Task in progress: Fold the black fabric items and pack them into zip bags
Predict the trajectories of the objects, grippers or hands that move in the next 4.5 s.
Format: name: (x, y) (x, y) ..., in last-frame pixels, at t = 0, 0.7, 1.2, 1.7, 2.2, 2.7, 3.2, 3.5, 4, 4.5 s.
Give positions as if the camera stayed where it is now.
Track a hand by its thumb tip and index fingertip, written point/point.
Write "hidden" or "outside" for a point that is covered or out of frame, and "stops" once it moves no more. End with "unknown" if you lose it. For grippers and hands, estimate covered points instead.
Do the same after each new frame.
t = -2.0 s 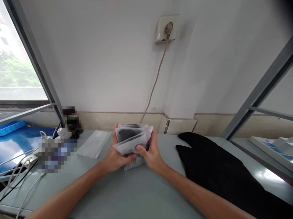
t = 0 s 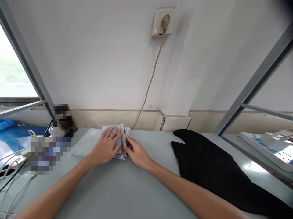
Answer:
small bunch of packed Rockbros bags: (113, 140) (113, 139) (83, 149) stops
black fabric balaclava: (213, 168) (210, 170) (180, 179) (170, 174) (166, 172) (160, 154) (156, 157) (160, 157) (157, 153) (152, 155)
left hand: (120, 144)/(124, 133) (119, 143)/(123, 135) (143, 183)/(154, 172) (147, 172)/(148, 163) (142, 165)/(143, 162) (148, 170)/(155, 165) (149, 175)/(147, 175) (143, 144)/(139, 153) (143, 155)/(144, 145) (145, 162)/(140, 164)
right hand: (124, 146)/(123, 137) (186, 130)/(190, 128) (160, 137)/(162, 136) (165, 129)/(166, 131) (176, 142)/(174, 151) (162, 150)/(157, 144) (167, 186)/(160, 170) (165, 144)/(161, 146) (162, 139)/(161, 135) (155, 139)/(151, 139)

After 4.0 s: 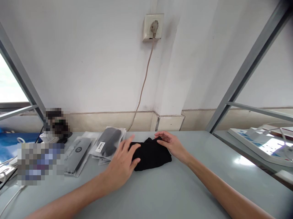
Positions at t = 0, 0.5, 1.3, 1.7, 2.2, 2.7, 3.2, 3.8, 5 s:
small bunch of packed Rockbros bags: (77, 156) (77, 156) (75, 158) (75, 155) (106, 141) (111, 141) (91, 141) stops
black fabric balaclava: (151, 155) (147, 157) (156, 159) (161, 163) (160, 163) (160, 163) (161, 162) (163, 165) (164, 146)
frosted Rockbros zip bag: (81, 147) (81, 147) (81, 147) (81, 147) (81, 147) (81, 147) (83, 152) (81, 145) (136, 154)
left hand: (138, 157)/(139, 147) (140, 164)/(136, 166) (84, 153)/(78, 142) (83, 145)/(80, 135) (108, 128)/(104, 124) (110, 130)/(107, 125) (97, 144)/(92, 144) (89, 132)/(89, 134) (138, 154)/(141, 140)
right hand: (156, 140)/(156, 136) (150, 140)/(147, 140) (146, 154)/(148, 149) (149, 156)/(153, 154) (149, 154)/(149, 148) (148, 153)/(150, 151) (152, 148)/(150, 141) (152, 150)/(151, 146) (160, 135)/(158, 134)

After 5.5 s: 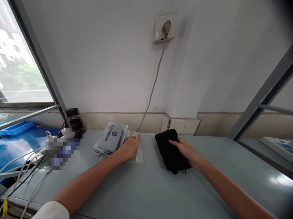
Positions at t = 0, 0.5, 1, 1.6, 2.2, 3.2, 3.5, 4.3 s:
black fabric balaclava: (172, 151) (170, 168) (165, 166) (167, 172) (165, 178) (171, 183) (160, 158) (153, 139)
frosted Rockbros zip bag: (133, 148) (134, 159) (134, 156) (137, 156) (138, 155) (146, 159) (138, 143) (137, 143)
left hand: (134, 147)/(140, 139) (147, 153)/(145, 145) (146, 147)/(142, 140) (146, 149)/(142, 142) (148, 151)/(149, 146) (152, 153)/(150, 145) (144, 141)/(140, 135) (137, 134)/(133, 130)
right hand: (168, 140)/(167, 138) (159, 148)/(156, 146) (156, 150)/(150, 145) (156, 154)/(149, 149) (150, 155)/(149, 157) (149, 155)/(145, 155) (154, 149)/(152, 146) (160, 139)/(156, 146)

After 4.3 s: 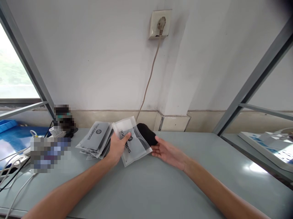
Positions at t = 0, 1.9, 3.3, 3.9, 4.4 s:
black fabric balaclava: (146, 136) hidden (155, 148) (151, 145) (152, 157)
frosted Rockbros zip bag: (131, 141) (142, 156) (147, 150) (146, 144) (147, 159)
left hand: (131, 132)/(127, 128) (137, 139)/(139, 141) (144, 143)/(147, 149) (143, 141)/(143, 142) (138, 139)/(139, 149)

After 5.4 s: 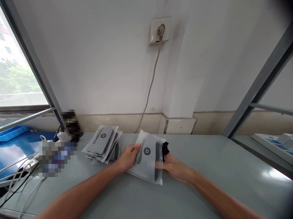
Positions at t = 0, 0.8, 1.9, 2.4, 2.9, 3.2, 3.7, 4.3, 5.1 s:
black fabric balaclava: (155, 158) (157, 156) (152, 161) (149, 155) (149, 157) (148, 154) (147, 153) (150, 159) (142, 155)
frosted Rockbros zip bag: (147, 156) (149, 155) (147, 160) (145, 154) (145, 157) (144, 154) (144, 153) (147, 159) (141, 155)
left hand: (142, 143)/(144, 155) (152, 156)/(149, 154) (149, 158)/(149, 153) (146, 152)/(146, 150) (145, 153)/(147, 153) (145, 150)/(146, 149) (143, 151)/(140, 143) (146, 156)/(141, 144) (140, 147)/(136, 142)
right hand: (152, 163)/(145, 146) (155, 145)/(151, 143) (154, 148)/(148, 147) (151, 152)/(148, 143) (152, 150)/(151, 146) (154, 145)/(155, 148) (153, 146)/(159, 148) (155, 144)/(161, 150) (149, 150)/(151, 146)

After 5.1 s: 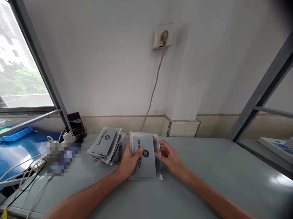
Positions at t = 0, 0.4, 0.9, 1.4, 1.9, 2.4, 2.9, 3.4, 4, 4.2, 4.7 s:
left hand: (144, 149)/(140, 144) (147, 151)/(144, 148) (143, 148)/(142, 146) (142, 147)/(141, 146) (141, 146)/(140, 144) (142, 147)/(141, 148) (143, 148)/(141, 147) (144, 150)/(142, 147) stops
right hand: (153, 152)/(155, 148) (153, 151)/(155, 153) (153, 154)/(149, 140) (153, 157)/(147, 140) (154, 150)/(148, 150) (152, 155)/(146, 152) (152, 154)/(145, 150) (153, 152)/(146, 153) (154, 151)/(147, 149) (154, 151)/(147, 151) (154, 150)/(151, 150)

